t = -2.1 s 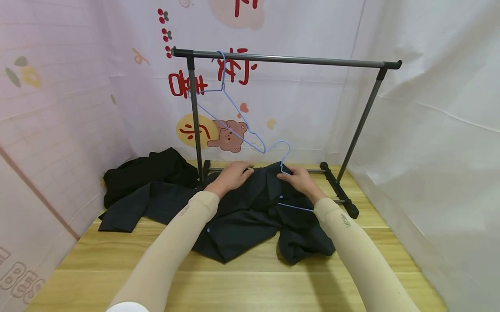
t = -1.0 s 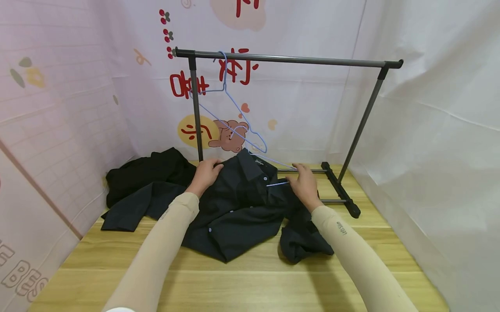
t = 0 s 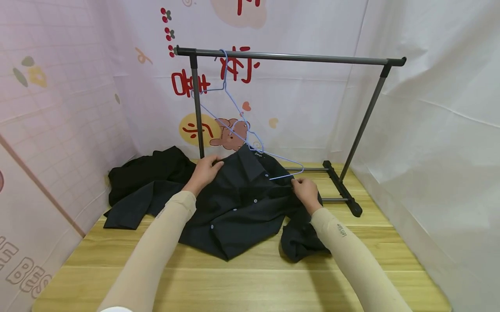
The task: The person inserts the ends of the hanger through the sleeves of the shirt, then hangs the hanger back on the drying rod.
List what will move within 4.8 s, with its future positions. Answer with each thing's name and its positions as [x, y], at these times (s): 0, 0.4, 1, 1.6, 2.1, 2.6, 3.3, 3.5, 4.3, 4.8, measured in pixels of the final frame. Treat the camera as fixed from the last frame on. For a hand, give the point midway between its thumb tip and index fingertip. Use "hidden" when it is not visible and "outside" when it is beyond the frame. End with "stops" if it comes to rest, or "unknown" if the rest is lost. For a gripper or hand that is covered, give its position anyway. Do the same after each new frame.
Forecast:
light blue wire hanger: [249, 159] [248, 162] [246, 163] [242, 168] [243, 170] [248, 169] [244, 175] [247, 175] [259, 168] [255, 166]
left hand: [222, 164] [219, 170] [221, 171] [225, 170] [226, 172] [231, 172] [228, 175] [230, 178] [209, 180] [202, 169]
right hand: [294, 183] [306, 180] [307, 177] [298, 173] [303, 180] [287, 177] [286, 179] [283, 183] [298, 177] [293, 176]

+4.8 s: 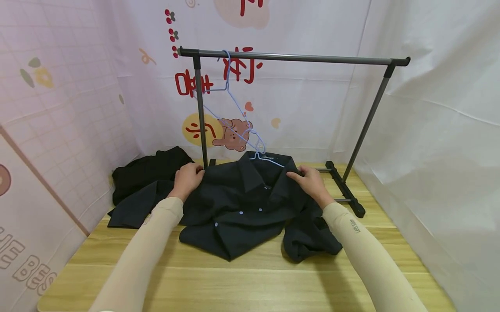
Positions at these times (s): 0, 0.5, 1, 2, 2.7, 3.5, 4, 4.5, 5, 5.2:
light blue wire hanger: [258, 166] [245, 176] [236, 171] [247, 174] [269, 168] [269, 168] [269, 167] [267, 165] [262, 162] [259, 158]
left hand: [205, 169] [236, 173] [225, 167] [238, 173] [215, 174] [228, 168] [222, 171] [231, 167] [229, 166] [225, 163]
right hand: [296, 176] [290, 180] [298, 185] [275, 175] [295, 172] [295, 173] [295, 172] [295, 173] [301, 171] [305, 168]

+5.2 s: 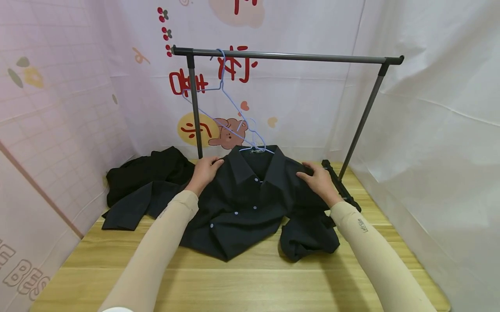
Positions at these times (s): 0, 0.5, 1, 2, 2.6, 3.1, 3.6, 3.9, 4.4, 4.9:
right hand: [301, 168] [304, 167] [303, 167] [295, 183] [296, 239] [310, 205] [306, 160] [296, 163] [295, 175] [299, 173]

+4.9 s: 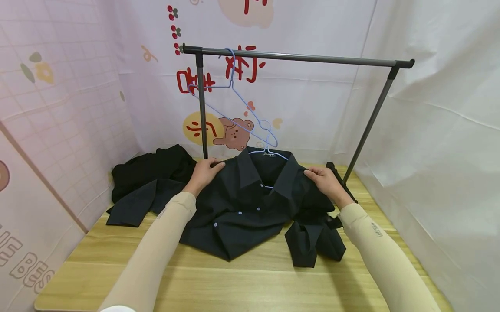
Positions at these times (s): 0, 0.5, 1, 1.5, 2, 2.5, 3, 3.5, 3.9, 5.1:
dark button-up shirt: [254, 204] [257, 201] [262, 196] [269, 190] [278, 189] [284, 184] [287, 184] stops
light blue wire hanger: [266, 160] [278, 158] [294, 151] [305, 147] [319, 146] [329, 141] [333, 140] [333, 140] [333, 141] [345, 142]
left hand: [223, 165] [213, 167] [197, 177] [178, 178] [161, 188] [152, 172] [180, 175] [227, 196] [231, 198] unknown
right hand: [305, 175] [315, 175] [327, 172] [338, 172] [350, 172] [356, 170] [356, 169] [356, 169] [358, 170] [367, 171]

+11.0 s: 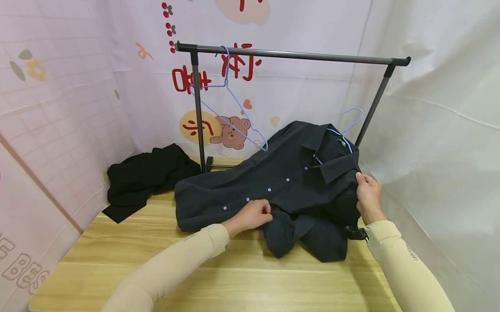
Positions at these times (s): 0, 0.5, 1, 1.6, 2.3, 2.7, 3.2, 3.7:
dark button-up shirt: [286, 185] [286, 187] [285, 190] [284, 189] [284, 189] [287, 187] [298, 180] [315, 170]
light blue wire hanger: [337, 142] [337, 143] [338, 143] [339, 142] [338, 140] [339, 135] [346, 117] [363, 94]
left hand: [269, 218] [206, 199] [200, 224] [178, 230] [187, 162] [196, 130] [201, 131] [201, 132]
right hand: [359, 173] [359, 174] [359, 174] [360, 173] [360, 172] [364, 165] [379, 146] [406, 121]

